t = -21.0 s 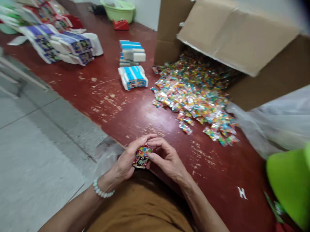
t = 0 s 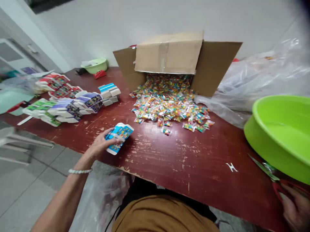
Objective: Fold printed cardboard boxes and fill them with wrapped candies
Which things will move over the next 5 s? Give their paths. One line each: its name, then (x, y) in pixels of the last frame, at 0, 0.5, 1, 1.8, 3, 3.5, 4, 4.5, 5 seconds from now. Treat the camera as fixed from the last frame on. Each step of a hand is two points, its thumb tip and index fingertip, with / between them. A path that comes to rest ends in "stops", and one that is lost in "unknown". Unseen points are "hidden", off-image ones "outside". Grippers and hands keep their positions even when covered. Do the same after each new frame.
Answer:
stack of flat blue printed boxes: (119, 137) (125, 142) (134, 148) (142, 145) (155, 152) (156, 151) (157, 153) (155, 155) (150, 158)
red-handled scissors: hidden hidden (222, 193) (186, 195) (164, 174) (165, 175) (243, 153) (251, 159) (254, 163)
left hand: (122, 139)/(118, 129) (122, 144)/(126, 139) (121, 153)/(137, 142) (145, 156)/(131, 133) (147, 155)/(149, 152) (148, 154)/(149, 152) (147, 152)/(147, 139) (146, 140)/(151, 137) (144, 140)/(148, 140)

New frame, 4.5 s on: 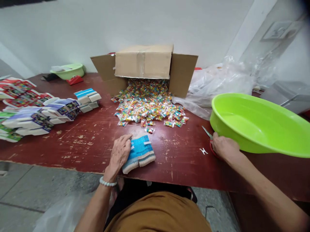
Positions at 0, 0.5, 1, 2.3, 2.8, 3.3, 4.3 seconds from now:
stack of flat blue printed boxes: (139, 153) (133, 156) (126, 159) (125, 158) (125, 156) (122, 162) (116, 172)
left hand: (128, 140)/(134, 137) (127, 141)/(131, 140) (125, 147)/(125, 142) (121, 149)/(120, 142) (119, 147)/(115, 136) (128, 147)/(130, 135) (112, 174)/(119, 156)
right hand: (210, 138)/(212, 137) (125, 149)/(126, 139) (144, 146)/(142, 136) (149, 145)/(148, 135) stops

